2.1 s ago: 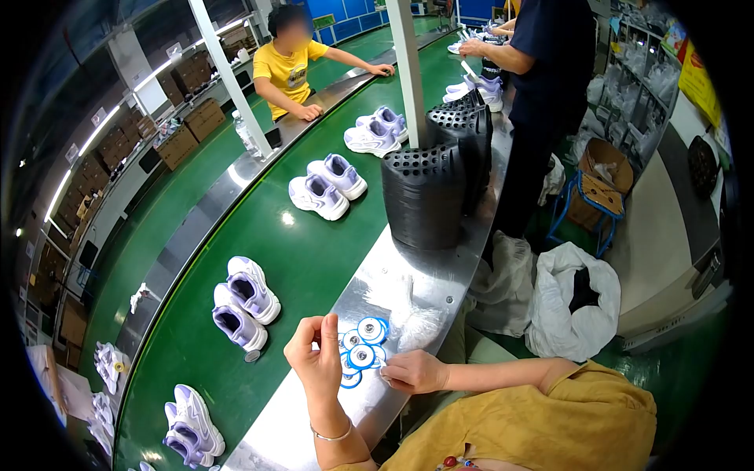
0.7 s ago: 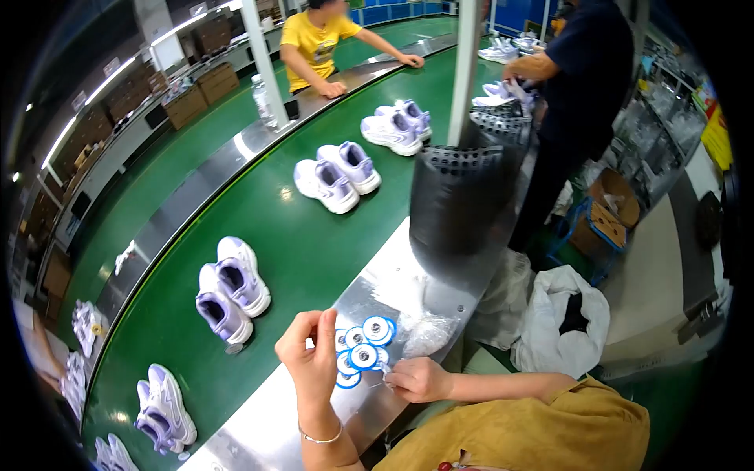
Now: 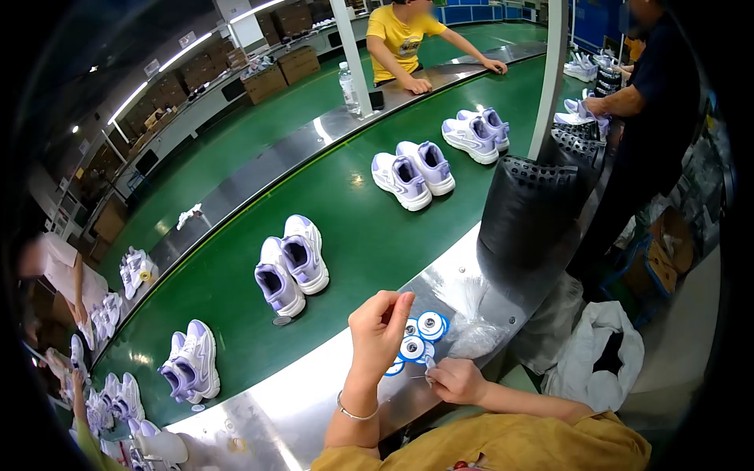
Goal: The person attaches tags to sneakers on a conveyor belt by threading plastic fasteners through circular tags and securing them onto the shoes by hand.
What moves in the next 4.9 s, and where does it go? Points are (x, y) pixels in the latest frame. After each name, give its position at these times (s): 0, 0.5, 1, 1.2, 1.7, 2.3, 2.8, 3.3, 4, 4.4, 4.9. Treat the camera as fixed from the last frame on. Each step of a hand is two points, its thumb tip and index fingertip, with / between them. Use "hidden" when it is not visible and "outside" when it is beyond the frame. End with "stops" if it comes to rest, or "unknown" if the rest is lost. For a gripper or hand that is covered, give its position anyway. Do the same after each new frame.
left hand: (410, 296)/(403, 304) (406, 297)/(401, 304) (396, 299)/(389, 288) (395, 299)/(390, 288) (397, 300)/(393, 290) (395, 298)/(393, 290) (392, 299)/(391, 292) (378, 301)/(385, 312) (376, 301)/(381, 316) (378, 302)/(382, 316) (382, 298)/(385, 314)

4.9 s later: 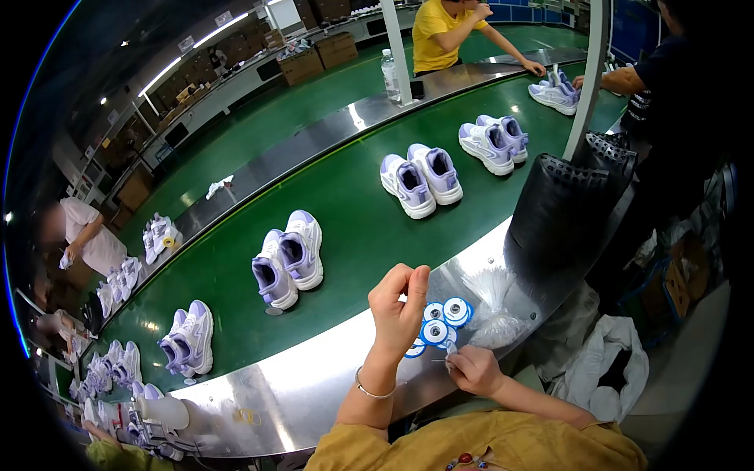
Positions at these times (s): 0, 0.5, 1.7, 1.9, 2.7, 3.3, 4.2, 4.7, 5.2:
thin clear plastic fastener: (442, 360) (446, 356) hidden hidden (416, 201) stops
left hand: (420, 270)/(420, 288) (423, 261)/(421, 284) (411, 199)/(413, 203) (414, 194)/(414, 201) (408, 197)/(410, 201) (416, 198)/(417, 197) (413, 198)/(416, 199) (415, 199)/(412, 190) (416, 200)/(410, 190)
right hand: (453, 367)/(452, 360) (455, 362)/(455, 356) (444, 199)/(441, 197) (444, 197)/(441, 196) (429, 197)/(428, 193) (424, 192)/(420, 188) (424, 190)/(423, 190) (420, 195)/(419, 194) (420, 198)/(419, 198)

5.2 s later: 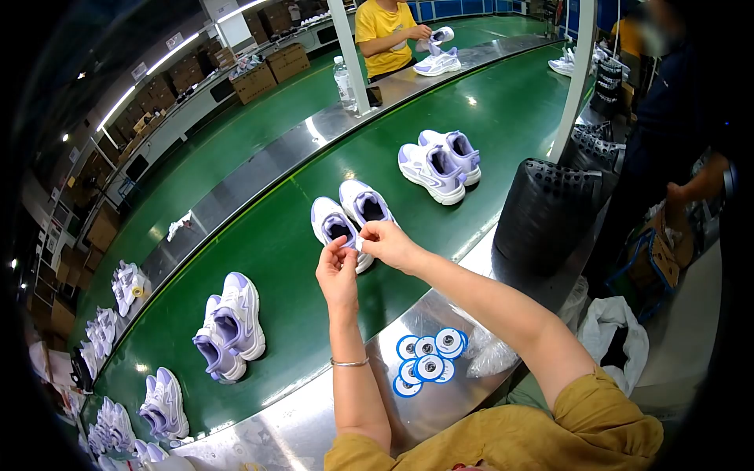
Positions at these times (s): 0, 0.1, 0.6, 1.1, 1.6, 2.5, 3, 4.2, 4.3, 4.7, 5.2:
left hand: (355, 250)/(346, 238) (355, 250)/(346, 237) (353, 249)/(345, 237) (354, 247)/(345, 235) (352, 249)/(343, 237) (350, 249)/(344, 238) (342, 243)/(342, 246) (343, 231)/(346, 232) (345, 230)/(347, 231) (359, 225)/(358, 225) (382, 219)/(381, 221)
right hand: (359, 246)/(359, 246) (360, 241)/(361, 242) (360, 242)/(360, 242) (361, 244)/(361, 244) (356, 245)/(357, 246) (354, 249)/(353, 248) (484, 212)/(444, 211) (712, 319)/(702, 327) (711, 322)/(701, 330) (713, 308)/(705, 315) (715, 306)/(709, 310)

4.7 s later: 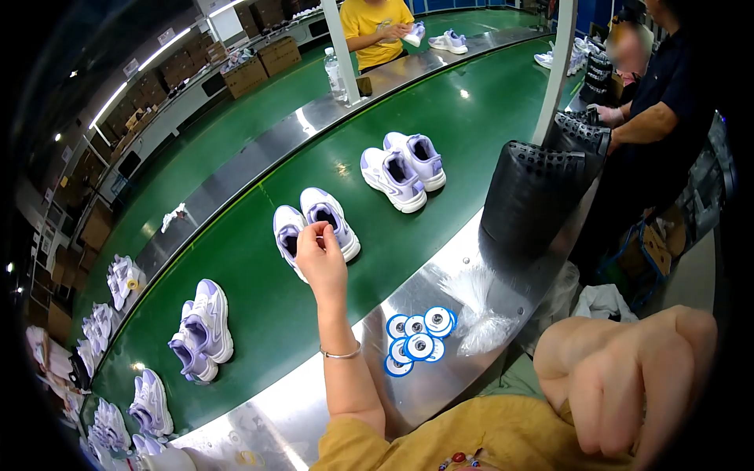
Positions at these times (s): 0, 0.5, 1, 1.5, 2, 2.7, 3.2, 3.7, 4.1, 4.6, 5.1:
round blue-and-white tag: (438, 319) (438, 319) (438, 319) (438, 319) (438, 319) (438, 319) (438, 319) (438, 319) (438, 319) (490, 253) (513, 180)
thin clear plastic fastener: hidden hidden hidden hidden hidden hidden (484, 242) (487, 180) (494, 228) (467, 249) (477, 206)
left hand: (327, 227)/(326, 227) (350, 221)/(349, 223) (360, 213)/(358, 218) (366, 209)/(364, 213) (410, 208)/(406, 212) (465, 232)/(462, 229) (492, 258)/(495, 251) (498, 271)/(502, 269) (449, 216)/(448, 207) (461, 217)/(457, 206) (483, 214)/(482, 211)

